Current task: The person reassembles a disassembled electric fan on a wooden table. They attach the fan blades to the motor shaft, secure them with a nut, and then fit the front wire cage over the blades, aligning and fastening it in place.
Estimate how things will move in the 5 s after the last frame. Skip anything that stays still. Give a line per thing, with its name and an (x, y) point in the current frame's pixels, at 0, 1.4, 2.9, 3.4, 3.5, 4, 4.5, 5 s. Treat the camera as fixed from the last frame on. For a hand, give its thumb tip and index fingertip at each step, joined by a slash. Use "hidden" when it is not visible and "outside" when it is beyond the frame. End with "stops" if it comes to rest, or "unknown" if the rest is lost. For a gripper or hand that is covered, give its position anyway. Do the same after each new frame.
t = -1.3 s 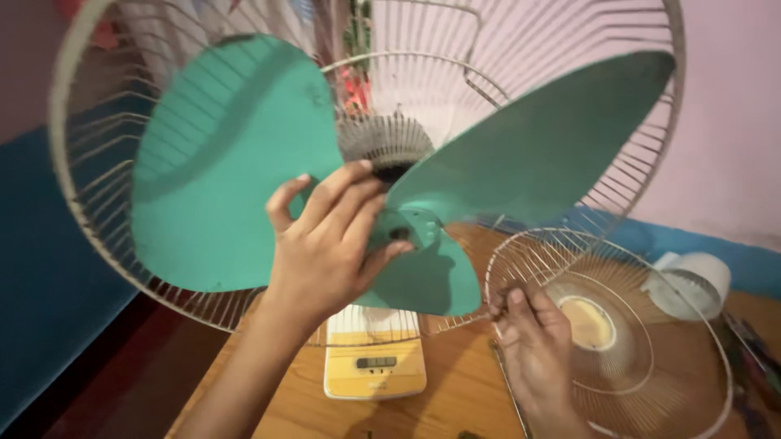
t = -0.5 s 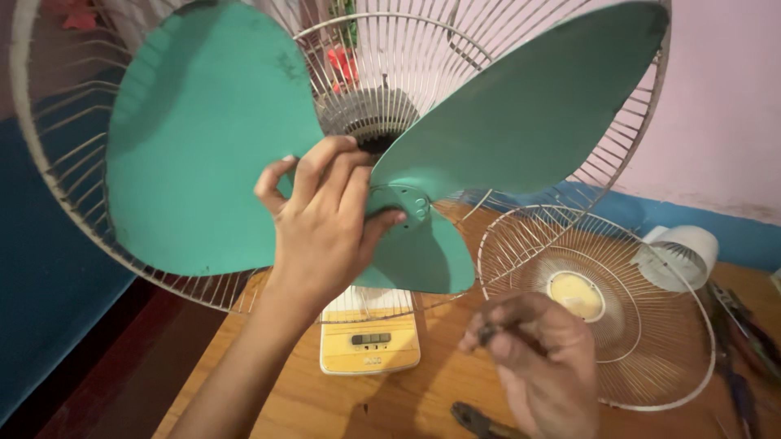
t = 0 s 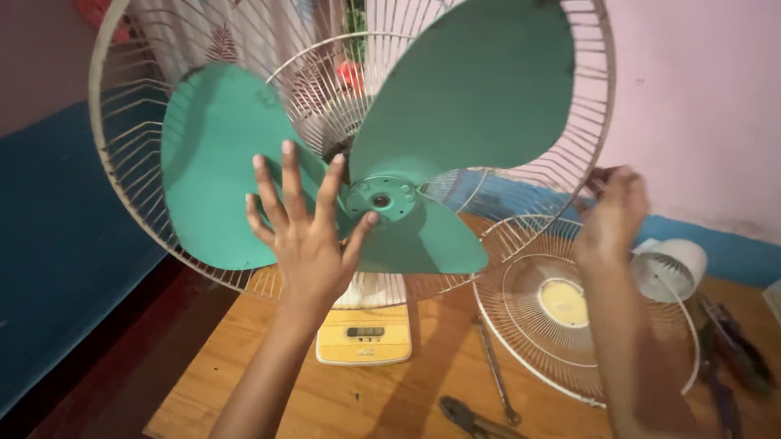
green three-blade fan propeller: (379, 199) (293, 179) (286, 163) (281, 160) (281, 161) (294, 162) (281, 163) (273, 150)
table fan body with rear wire cage: (354, 159) (341, 182) (338, 179) (335, 173) (335, 174) (344, 184) (334, 189) (330, 168)
left hand: (373, 210)/(337, 160) (296, 194)/(268, 148) (306, 153)/(249, 111) (306, 147)/(242, 114) (307, 146)/(242, 116) (309, 170)/(249, 109) (294, 170)/(254, 118) (288, 156)/(251, 123)
right hand: (630, 164)/(608, 172) (473, 373)/(454, 360) (296, 380)/(313, 364) (300, 399)/(321, 386) (301, 401)/(323, 389) (291, 404)/(311, 391) (348, 354)/(358, 356) (330, 362)/(352, 345)

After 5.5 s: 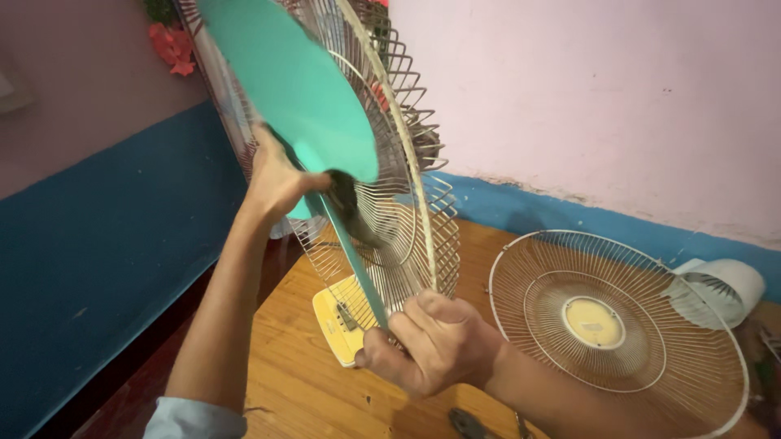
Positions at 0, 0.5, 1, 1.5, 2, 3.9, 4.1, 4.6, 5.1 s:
green three-blade fan propeller: (312, 171) (313, 179) (305, 178) (304, 168) (307, 174) (295, 189) (305, 178) (330, 174) (328, 167)
table fan body with rear wire cage: (362, 193) (363, 204) (361, 204) (363, 193) (366, 206) (353, 215) (368, 210) (377, 221) (372, 210)
left hand: (323, 176)/(275, 129) (330, 189)/(274, 123) (322, 193)/(276, 136) (319, 177)/(277, 141) (322, 184)/(279, 133) (305, 203)/(255, 153) (317, 188)/(264, 136) (354, 180)/(294, 126) (347, 182)/(293, 140)
right hand: (357, 346)/(382, 333) (363, 341)/(384, 329) (353, 353)/(376, 341) (365, 342)/(392, 334) (367, 334)/(395, 326) (639, 371)/(624, 371) (590, 313)/(586, 318) (467, 185)/(499, 180) (491, 201)/(502, 191)

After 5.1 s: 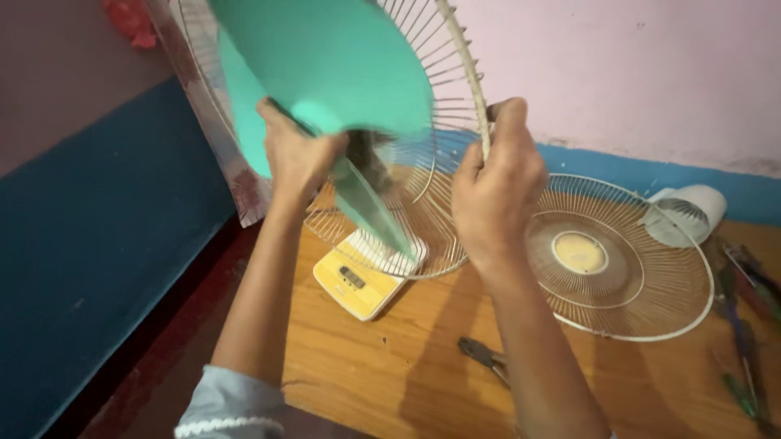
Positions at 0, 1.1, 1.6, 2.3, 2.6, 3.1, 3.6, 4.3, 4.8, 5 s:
green three-blade fan propeller: (317, 122) (313, 141) (306, 121) (274, 137) (267, 138) (262, 128) (264, 111) (311, 114) (342, 106) (341, 111)
table fan body with rear wire cage: (369, 152) (366, 152) (369, 140) (339, 162) (337, 158) (328, 144) (327, 135) (359, 135) (386, 130) (383, 131)
left hand: (338, 135)/(279, 98) (348, 161)/(279, 94) (329, 131)/(271, 107) (302, 155)/(244, 104) (289, 151)/(242, 113) (276, 136)/(241, 100) (276, 125)/(244, 80) (318, 122)/(300, 83) (346, 118)/(327, 69) (344, 124)/(334, 80)
right hand: (479, 133)/(489, 119) (479, 139)/(491, 124) (479, 144)/(497, 131) (357, 278)/(364, 256) (368, 254)/(378, 232) (341, 269)/(376, 232) (320, 264)/(368, 247) (372, 218)/(396, 178) (396, 222)/(443, 159) (386, 235)/(432, 170)

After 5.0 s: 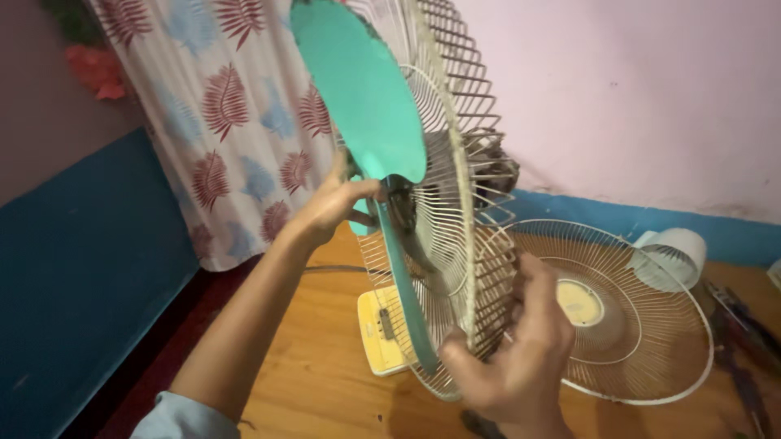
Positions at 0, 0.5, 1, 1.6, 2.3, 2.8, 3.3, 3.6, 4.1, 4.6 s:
green three-blade fan propeller: (372, 176) (377, 176) (380, 175) (382, 172) (334, 190) (344, 199) (309, 213) (301, 222) (308, 239) (287, 256)
table fan body with rear wire cage: (421, 199) (424, 201) (426, 200) (429, 195) (421, 182) (421, 181) (434, 177) (419, 181) stops
left hand: (379, 190)/(362, 144) (384, 182)/(366, 146) (387, 187)/(370, 151) (388, 189)/(373, 156) (341, 192)/(347, 193) (334, 183)/(350, 190) (297, 194)/(328, 193) (288, 200)/(319, 196) (291, 214)/(321, 202) (274, 238)/(306, 217)
right hand: (459, 324)/(502, 253) (535, 192)/(531, 182) (448, 131)/(469, 134) (457, 126)/(481, 121) (464, 129)/(485, 120) (477, 131)/(491, 131) (512, 135)/(514, 142) (576, 186)/(563, 194) outside/(407, 438) (359, 298)/(352, 289)

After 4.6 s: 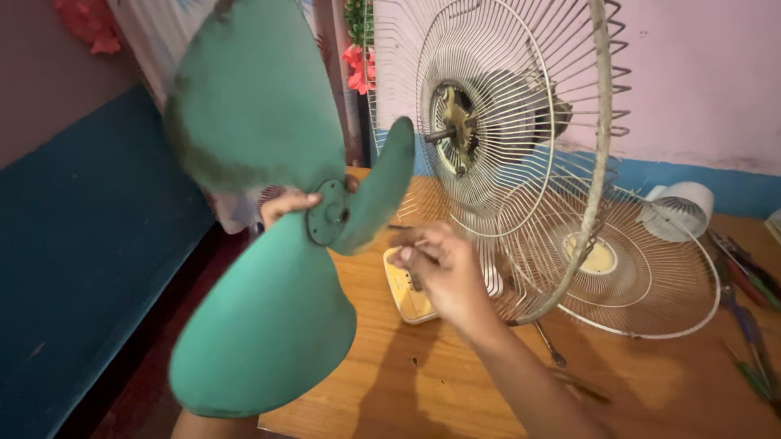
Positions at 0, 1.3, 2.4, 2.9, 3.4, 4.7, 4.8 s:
green three-blade fan propeller: (328, 213) (348, 203) (331, 204) (362, 140) (386, 141) (339, 158) (331, 158)
small dark metal screw: (400, 229) (368, 199) (381, 197) hidden hidden hidden hidden
left hand: (317, 195)/(345, 174) (323, 205)/(339, 196) (340, 212)/(326, 158) (400, 194)/(364, 116) (385, 146)/(389, 118) (371, 199)/(337, 141) (361, 202)/(332, 144)
right hand: (402, 254)/(394, 244) (360, 209)/(358, 192) (387, 201)/(387, 189) (431, 206)/(433, 197) (447, 230)/(446, 216) (434, 246)/(422, 241) (431, 228)/(416, 225)

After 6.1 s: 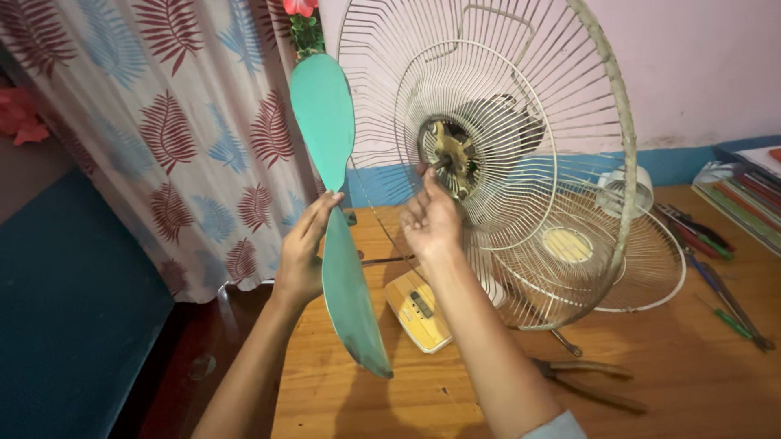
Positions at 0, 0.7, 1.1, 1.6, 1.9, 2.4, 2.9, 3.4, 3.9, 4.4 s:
green three-blade fan propeller: (337, 210) (349, 206) (385, 178) (403, 164) (401, 163) (402, 160) (403, 160) (403, 159) (404, 173) (409, 175)
left hand: (362, 255)/(338, 195) (371, 248)/(349, 189) (403, 219)/(384, 160) (398, 206)/(410, 157) (399, 206)/(410, 161) (404, 206)/(414, 160) (405, 208)/(417, 170) (403, 209)/(417, 174) (405, 204)/(420, 175) (411, 215)/(415, 170)
right hand: (434, 170)/(421, 171) (429, 170)/(423, 178) (459, 232)/(458, 235) (452, 294)/(438, 273) (453, 285)/(446, 267) (449, 211)/(465, 203) (441, 215)/(447, 210) (478, 263)/(475, 252) (431, 195)/(422, 179) (427, 201)/(418, 185)

